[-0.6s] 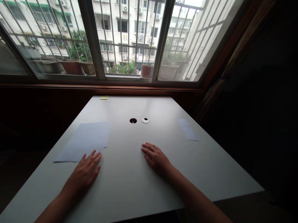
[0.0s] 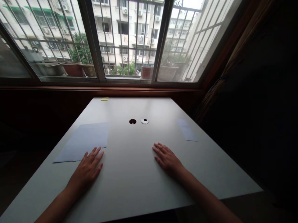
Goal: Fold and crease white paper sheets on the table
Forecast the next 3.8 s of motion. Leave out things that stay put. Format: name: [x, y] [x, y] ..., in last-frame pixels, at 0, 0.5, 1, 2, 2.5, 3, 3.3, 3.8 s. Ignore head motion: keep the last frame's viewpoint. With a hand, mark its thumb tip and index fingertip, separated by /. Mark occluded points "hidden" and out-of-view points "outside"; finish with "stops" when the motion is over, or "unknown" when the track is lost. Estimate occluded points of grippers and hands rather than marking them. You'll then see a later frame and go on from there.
left hand: [102, 164]/[105, 152] [121, 152]/[125, 144] [118, 151]/[119, 142] [128, 159]/[129, 141] [132, 163]/[133, 144] unknown
right hand: [157, 157]/[153, 148] [147, 143]/[145, 135] [159, 130]/[159, 126] [150, 163]/[146, 146] [136, 163]/[133, 144] stops

